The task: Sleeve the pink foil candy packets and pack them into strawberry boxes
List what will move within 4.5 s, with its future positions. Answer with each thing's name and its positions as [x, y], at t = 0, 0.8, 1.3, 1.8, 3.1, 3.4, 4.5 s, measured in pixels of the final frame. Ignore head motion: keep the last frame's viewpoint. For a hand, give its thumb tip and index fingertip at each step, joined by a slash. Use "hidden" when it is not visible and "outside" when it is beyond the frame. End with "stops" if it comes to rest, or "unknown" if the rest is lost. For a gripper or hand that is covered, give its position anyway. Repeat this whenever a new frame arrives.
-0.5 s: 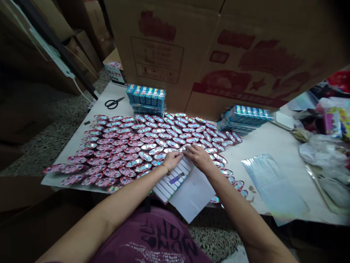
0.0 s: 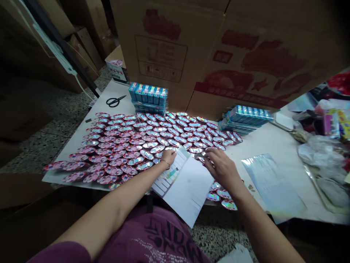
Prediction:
white folded sticker backing sheet: [183, 184] [173, 175] [173, 175] [173, 175] [181, 184] [181, 181] [182, 173]
holographic sticker strip: [200, 155] [148, 143] [146, 139] [147, 138] hidden hidden hidden
holographic sticker strip: hidden hidden hidden hidden [185, 149] [189, 146] [137, 143]
left hand: [177, 153]/[177, 156] [143, 144]/[143, 148] [142, 138]/[142, 141] [142, 138]/[142, 139] [180, 154]/[180, 156] [175, 152]/[178, 147] [133, 141]/[133, 144]
right hand: [203, 158]/[200, 158] [152, 139]/[155, 142] [150, 137]/[152, 141] [153, 139]/[154, 140] [192, 155]/[190, 155] [195, 147]/[194, 151] [141, 141]/[143, 144]

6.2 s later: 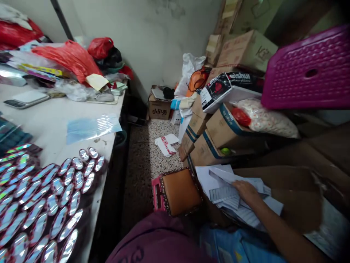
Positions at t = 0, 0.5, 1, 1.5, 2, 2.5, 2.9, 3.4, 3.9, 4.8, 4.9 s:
holographic sticker sheet: [93, 128] [93, 128] [93, 128] [93, 128] [94, 124] [58, 153] [29, 160] [35, 170] [43, 157] outside outside
right hand: [241, 188]/[233, 188] [201, 190]/[197, 187] unknown

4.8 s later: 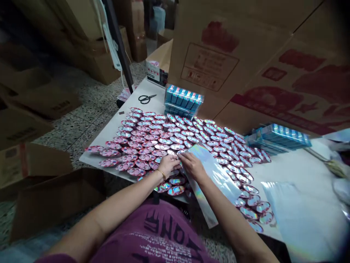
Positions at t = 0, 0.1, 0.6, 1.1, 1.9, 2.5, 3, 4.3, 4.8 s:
holographic sticker strip: hidden hidden hidden hidden hidden [174, 159] [162, 147] hidden hidden
left hand: [184, 161]/[180, 159] [181, 160]/[178, 160] [177, 161]/[177, 158] [178, 163]/[178, 164] [181, 162]/[180, 164] [169, 159]/[169, 160] unknown
right hand: [182, 162]/[176, 156] [180, 163]/[175, 157] [179, 160]/[178, 157] [183, 162]/[180, 161] [185, 169]/[181, 167] [179, 154]/[179, 156] [170, 145]/[169, 148] [185, 168]/[182, 166] [185, 146]/[185, 149]

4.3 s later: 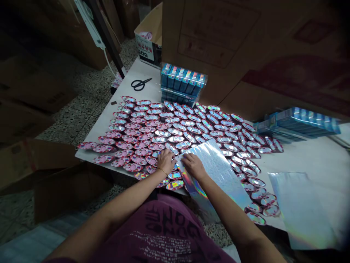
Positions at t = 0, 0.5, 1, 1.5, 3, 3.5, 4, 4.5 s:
holographic sticker strip: hidden [178, 146] [163, 127] [164, 126] hidden hidden hidden hidden
holographic sticker strip: hidden hidden hidden hidden [179, 145] [152, 127] [152, 123] hidden
left hand: [177, 162]/[174, 159] [170, 149]/[172, 150] [157, 128]/[159, 131] [160, 126]/[158, 129] [176, 150]/[177, 149] [146, 127]/[148, 129] [147, 123]/[145, 122] [180, 161]/[178, 155]
right hand: [184, 163]/[181, 161] [183, 141]/[183, 143] [169, 124]/[169, 127] [169, 123]/[169, 125] [188, 139]/[188, 142] [159, 124]/[159, 126] [159, 122]/[160, 122] [191, 148]/[187, 145]

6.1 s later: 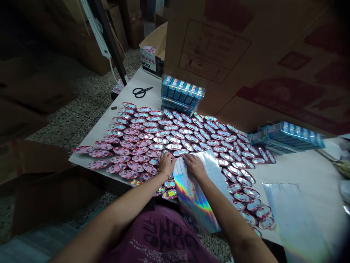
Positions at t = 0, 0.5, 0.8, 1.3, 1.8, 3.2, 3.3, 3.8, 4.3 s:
holographic sticker sheet: [200, 190] [202, 190] [198, 179] [198, 179] [198, 179] [198, 179] [198, 179] [199, 188] [200, 188]
holographic sticker strip: hidden [193, 159] [174, 153] [140, 130] [135, 127] [136, 127] [135, 127] hidden hidden
left hand: [175, 159]/[174, 160] [175, 158]/[175, 156] [167, 157]/[167, 157] [133, 128]/[134, 132] [127, 123]/[129, 125] [128, 125]/[128, 123] [127, 124]/[127, 122] [181, 163]/[178, 156] [182, 156]/[180, 157]
right hand: [186, 162]/[181, 157] [200, 161]/[199, 163] [179, 152]/[181, 155] [145, 127]/[146, 132] [140, 126]/[141, 129] [143, 125]/[145, 125] [144, 128]/[143, 127] [195, 155]/[192, 151] [190, 158]/[187, 155]

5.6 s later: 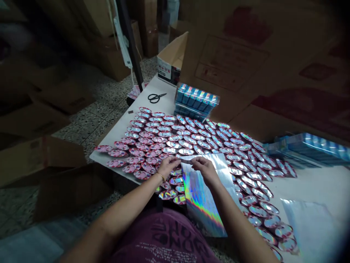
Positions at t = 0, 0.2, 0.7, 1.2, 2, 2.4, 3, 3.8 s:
holographic sticker strip: [185, 161] [171, 158] [156, 146] [157, 147] hidden hidden hidden hidden
holographic sticker strip: hidden hidden hidden hidden hidden hidden [200, 165] [197, 152]
left hand: [181, 161]/[180, 160] [166, 158]/[167, 160] [151, 146]/[151, 148] [150, 148]/[149, 143] [193, 162]/[191, 155] [192, 159]/[191, 160] [195, 158]/[195, 160] [188, 157]/[188, 151]
right hand: [192, 160]/[192, 163] [178, 158]/[178, 160] [163, 143]/[163, 145] [181, 147]/[178, 144] [206, 158]/[203, 154] [202, 160]/[199, 156] [205, 166]/[201, 161] [203, 156]/[203, 158]

